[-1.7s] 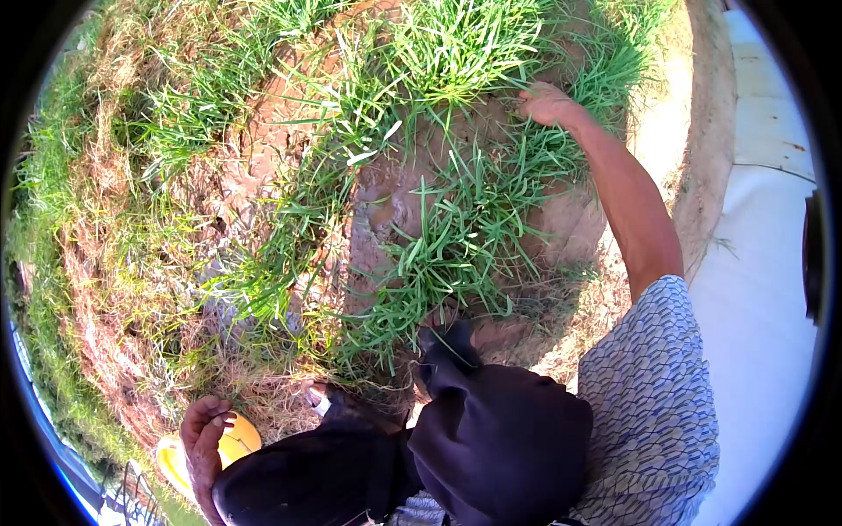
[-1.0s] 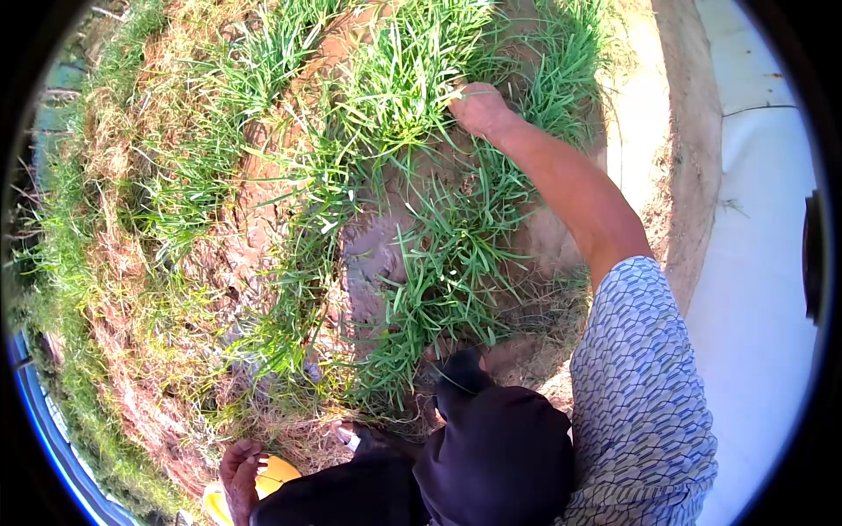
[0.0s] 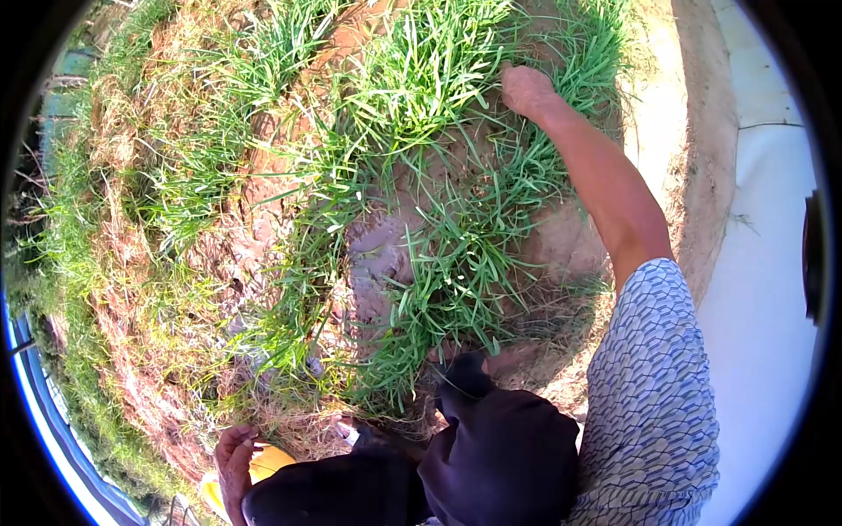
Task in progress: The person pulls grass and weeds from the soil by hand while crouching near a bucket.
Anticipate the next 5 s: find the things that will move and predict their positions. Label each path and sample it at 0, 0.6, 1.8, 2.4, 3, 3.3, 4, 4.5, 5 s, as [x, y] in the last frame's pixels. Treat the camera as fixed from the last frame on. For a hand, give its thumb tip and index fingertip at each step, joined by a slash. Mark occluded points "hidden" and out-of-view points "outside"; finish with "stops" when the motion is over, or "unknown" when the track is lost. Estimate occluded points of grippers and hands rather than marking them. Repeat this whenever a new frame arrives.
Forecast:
right hand: [511, 86]/[511, 84] [459, 158]/[456, 153] [457, 191]/[438, 171] [422, 151]/[427, 140] [421, 142]/[427, 125] [417, 151]/[420, 140] [426, 157]/[431, 141] [417, 145]/[420, 129] [422, 139]/[419, 124]

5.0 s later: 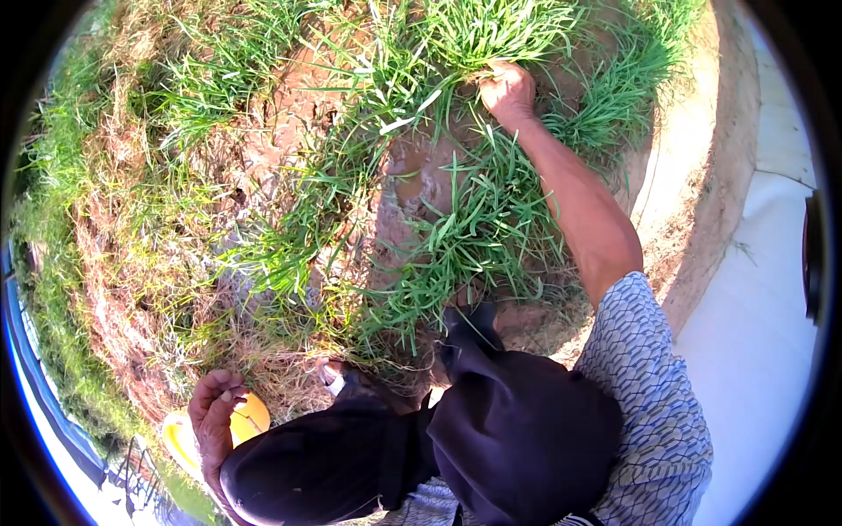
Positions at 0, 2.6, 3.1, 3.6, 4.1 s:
left hand: [228, 396]/[225, 375] [218, 425]/[215, 407] [221, 465]/[211, 446] [295, 493]/[292, 477] [277, 401]/[287, 379]
right hand: [482, 77]/[482, 63] [438, 75]/[446, 79] outside/[428, 1] [238, 82]/[250, 84] [544, 103]/[548, 102]

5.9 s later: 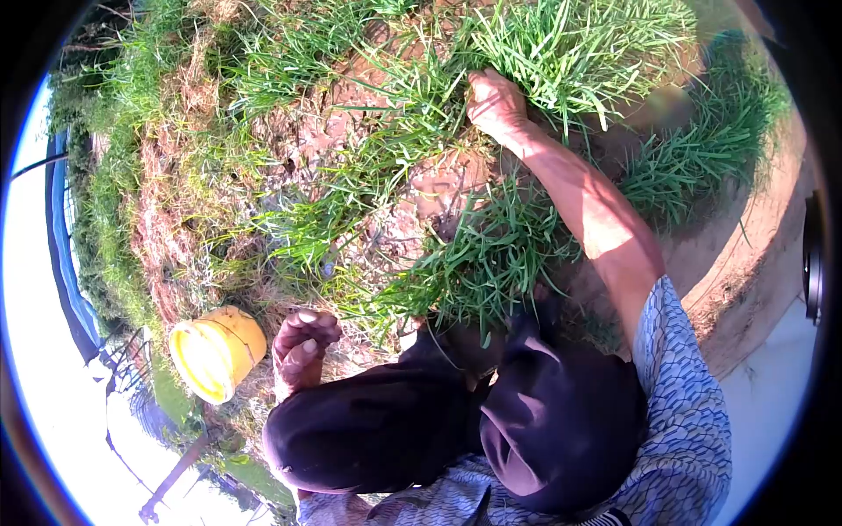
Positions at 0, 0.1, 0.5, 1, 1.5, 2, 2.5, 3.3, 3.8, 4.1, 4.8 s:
handful of green grass weeds: hidden hidden [471, 78] [448, 107] [461, 89] [448, 91] [444, 89] [433, 86] [433, 91] [428, 83] [425, 84]
left hand: [311, 347]/[312, 316] [310, 351]/[310, 322] [310, 340]/[314, 310] [311, 334]/[315, 305] stops
right hand: [472, 90]/[470, 84] [479, 74]/[477, 74] [470, 87]/[473, 85] [450, 117]/[453, 110] [456, 93]/[458, 95] [448, 104]/[459, 96] [443, 99]/[448, 97] [421, 87]/[431, 100] [431, 92]/[438, 101] [416, 90]/[437, 103] [424, 93]/[434, 91]

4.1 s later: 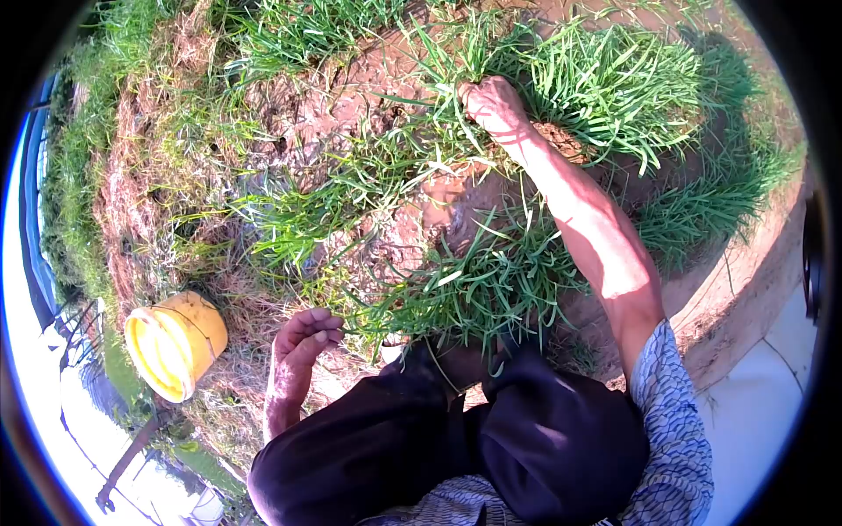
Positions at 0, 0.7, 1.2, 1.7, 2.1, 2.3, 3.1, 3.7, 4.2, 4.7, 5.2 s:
handful of green grass weeds: [466, 83] [461, 83] [460, 83] [463, 60] [439, 75] [457, 77] [511, 132] [533, 112] [525, 150] [534, 162] [106, 365]
left hand: [322, 335]/[325, 312] [322, 337]/[324, 316] [321, 336]/[323, 313] [318, 336]/[322, 316] [318, 336]/[321, 316] [321, 337]/[324, 318] [319, 343]/[322, 319] [318, 352]/[321, 329] [313, 358]/[316, 333] [309, 361]/[314, 337] [367, 395]/[383, 391]
right hand: [452, 88]/[469, 106] [458, 93]/[468, 93] [457, 90]/[459, 93] [457, 68]/[465, 63] [448, 87]/[450, 85] [456, 84]/[462, 80] [513, 147]/[517, 133] [522, 124]/[525, 117] [523, 170]/[540, 150] [555, 133]/[555, 135] [156, 268]/[171, 247]

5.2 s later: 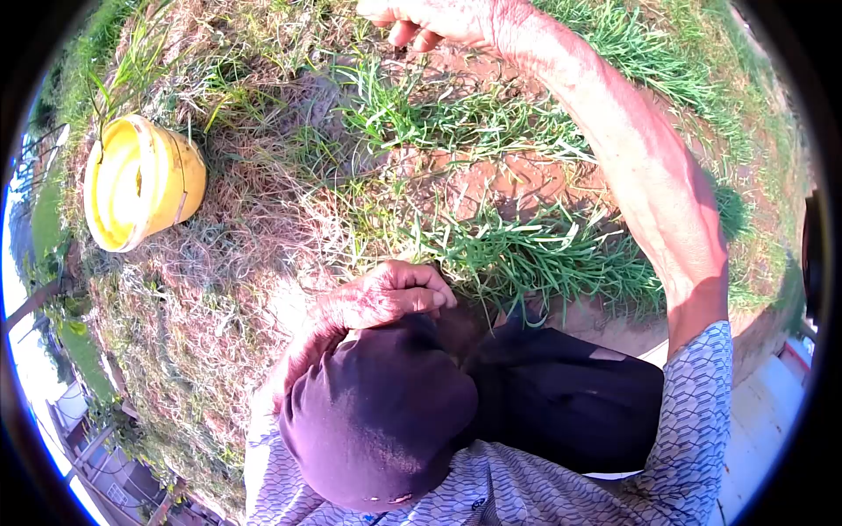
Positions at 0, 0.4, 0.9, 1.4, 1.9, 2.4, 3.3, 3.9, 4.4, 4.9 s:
small wisp of thin weeds: hidden hidden hidden hidden [473, 82] [473, 104] [474, 94] [421, 77] [409, 65] [411, 173]
left hand: [437, 300]/[448, 303] [425, 283]/[431, 288] [446, 296]/[439, 292] [443, 290]/[436, 286] stops
right hand: [382, 13]/[385, 21] [480, 103]/[479, 97] [467, 97]/[480, 99] [468, 96]/[478, 100] [472, 85]/[481, 90] [476, 110]/[483, 113] [475, 96]/[481, 104] [428, 89]/[426, 77] [403, 81]/[409, 84] [425, 181]/[412, 170]

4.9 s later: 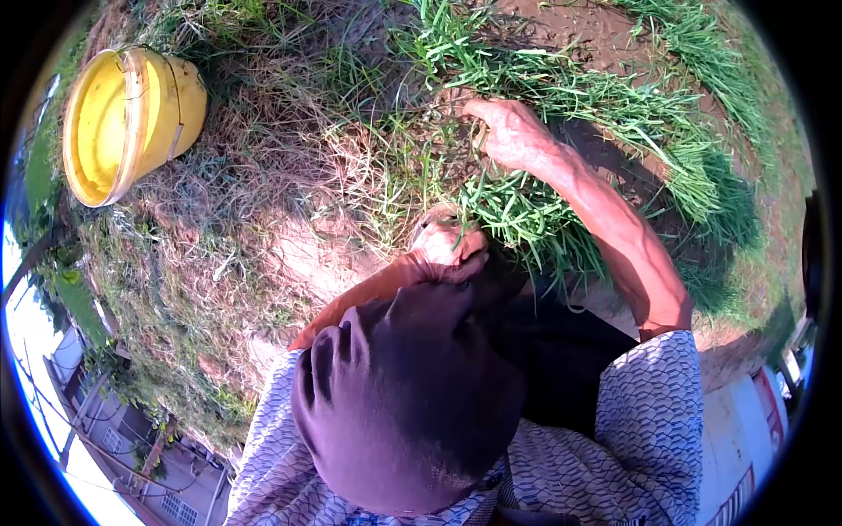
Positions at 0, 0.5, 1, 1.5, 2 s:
small wisp of thin weeds: [467, 118] [446, 115] [429, 135] [566, 44] [632, 8]
right hand: [482, 132]/[468, 116] [447, 129]/[456, 125] [433, 165]/[437, 159] [563, 27]/[547, 36] [621, 4]/[618, 13]

